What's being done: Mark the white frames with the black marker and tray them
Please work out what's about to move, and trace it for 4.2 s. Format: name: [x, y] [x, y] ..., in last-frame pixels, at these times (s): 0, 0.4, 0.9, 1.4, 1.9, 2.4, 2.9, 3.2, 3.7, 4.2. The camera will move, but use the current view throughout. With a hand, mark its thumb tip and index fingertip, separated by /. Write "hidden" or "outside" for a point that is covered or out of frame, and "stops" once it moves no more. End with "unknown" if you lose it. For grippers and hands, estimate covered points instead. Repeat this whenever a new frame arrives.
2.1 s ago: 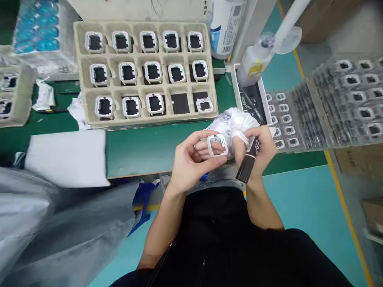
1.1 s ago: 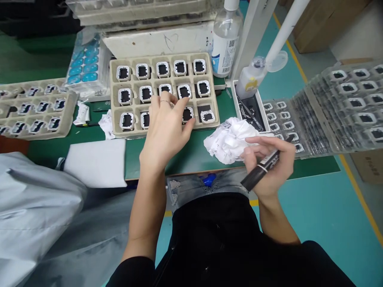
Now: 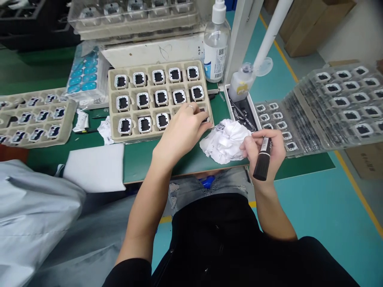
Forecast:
black marker: [263, 157] [236, 153] [250, 159] [241, 161] [230, 164] [223, 165] [223, 165] [223, 165] [221, 168] [220, 168]
white square frame: [203, 115] [195, 141] [191, 150] [198, 152] [191, 150] [192, 151] stops
left hand: [207, 122]/[208, 122] [188, 139]/[191, 131] [188, 155]/[191, 139] [204, 161]/[198, 143] [199, 157]/[190, 143] [197, 156]/[193, 145] stops
right hand: [244, 136]/[251, 136] [233, 146]/[228, 138] [239, 143]/[242, 139] unknown

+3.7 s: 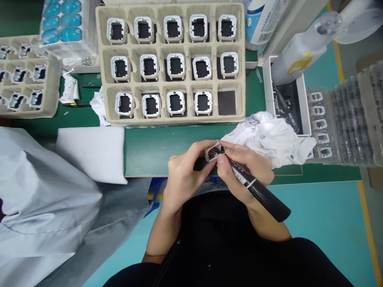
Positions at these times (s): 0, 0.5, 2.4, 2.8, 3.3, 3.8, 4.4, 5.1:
black marker: [256, 187] [255, 187] [290, 217] [290, 169] [292, 179] [333, 199] [310, 201] [326, 206]
white square frame: [213, 151] [213, 152] [205, 152] [204, 152] [216, 156] [263, 154] [255, 155] [257, 163]
crumpled white cloth: [266, 140] [266, 140] [266, 140] [266, 140] [266, 140] [277, 148] [282, 150] [283, 149]
left hand: [216, 156]/[216, 144] [215, 155]/[215, 144] [224, 168]/[206, 143] [219, 165]/[206, 142] [235, 175]/[218, 144] [291, 177]/[260, 142] [285, 178]/[249, 139] [280, 187]/[254, 147]
right hand: [218, 156]/[214, 158] [217, 156]/[215, 159] [248, 176]/[246, 156] [252, 154]/[275, 140] [268, 155]/[280, 153] [290, 168]/[317, 166] [278, 176]/[309, 180] [304, 171]/[315, 167]

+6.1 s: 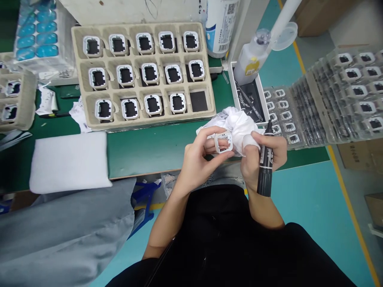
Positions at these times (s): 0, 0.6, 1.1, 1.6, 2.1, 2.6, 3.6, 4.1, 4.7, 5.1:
black marker: [266, 161] [277, 159] [270, 158] [275, 159] [257, 166] [254, 162] [261, 157] [246, 157] [240, 156] [241, 157]
left hand: [239, 157]/[224, 133] [236, 152]/[221, 132] [239, 160]/[227, 137] [238, 158]/[224, 134] [235, 154]/[225, 135] [232, 153]/[226, 137] [238, 162]/[221, 138] [237, 164]/[221, 139] [238, 165]/[222, 142] [235, 160]/[216, 137]
right hand: [251, 142]/[250, 136] [250, 139]/[264, 138] [254, 138]/[262, 146] [252, 135]/[266, 152] [226, 142]/[248, 159] [229, 137]/[247, 155] [237, 131]/[253, 148] [236, 140]/[242, 149] [233, 145]/[236, 148] [229, 143]/[234, 147]

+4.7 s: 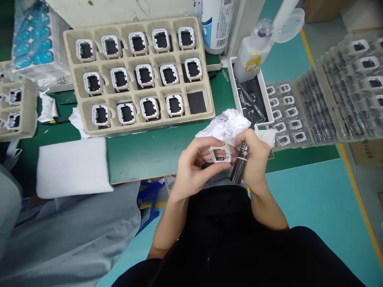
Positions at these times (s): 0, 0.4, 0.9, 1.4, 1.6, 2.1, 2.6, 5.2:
black marker: [241, 159] [243, 160] [261, 170] [274, 180] [253, 159] [241, 158] [241, 157] [250, 170]
white square frame: [221, 155] [217, 150] [218, 150] [214, 149] [210, 146] [208, 147] [201, 97] [195, 102]
crumpled white cloth: [230, 128] [232, 128] [237, 133] [237, 133] [231, 132] stops
left hand: [238, 171]/[221, 146] [236, 165]/[215, 140] [237, 167]/[216, 139] [231, 164]/[215, 139] [227, 159]/[210, 135] [227, 165]/[206, 136] [205, 107]/[204, 86] [216, 171]/[221, 174]
right hand: [233, 148]/[237, 151] [230, 146]/[235, 150] [245, 151]/[247, 146] [257, 147]/[251, 147] [241, 128]/[234, 134] [232, 132]/[230, 142] [233, 131]/[231, 141] [212, 180]/[229, 168]

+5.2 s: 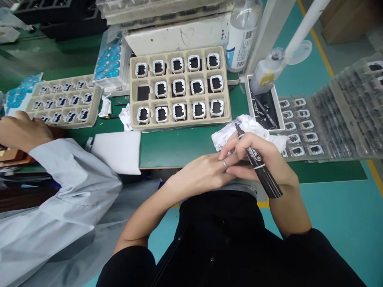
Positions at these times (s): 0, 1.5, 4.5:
black marker: [259, 163] [267, 171] [245, 170]
left hand: [227, 169]/[232, 172] [228, 158]/[218, 139] [222, 153]/[218, 141]
right hand: [225, 169]/[240, 162] [234, 155]/[242, 147] [221, 149]/[223, 151]

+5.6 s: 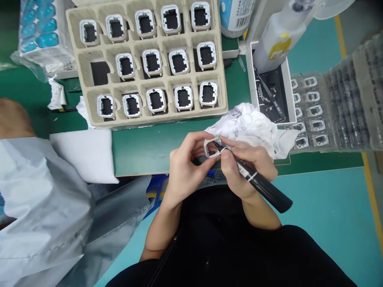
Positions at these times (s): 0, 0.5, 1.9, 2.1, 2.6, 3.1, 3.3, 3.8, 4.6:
black marker: [256, 179] [259, 183] [257, 185] [256, 184] [254, 185] [265, 188] [266, 188] [259, 182] [267, 180]
white square frame: [213, 147] [215, 150] [214, 150] [214, 150] [215, 149] [215, 151] [215, 151] [213, 151] [90, 65]
left hand: [228, 154]/[213, 140] [218, 154]/[217, 142] [224, 157]/[215, 141] [222, 157]/[216, 141] [221, 156]/[217, 141] [232, 164]/[214, 141] [230, 164]/[214, 140] [225, 159]/[213, 141] [114, 74]/[94, 62]
right hand: [222, 150]/[225, 155] [220, 153]/[225, 155] [220, 154]/[226, 156] [220, 154]/[226, 155] [220, 154]/[225, 157] [225, 159]/[232, 163] [225, 159]/[233, 164] [218, 156]/[229, 159] [237, 150]/[244, 153]

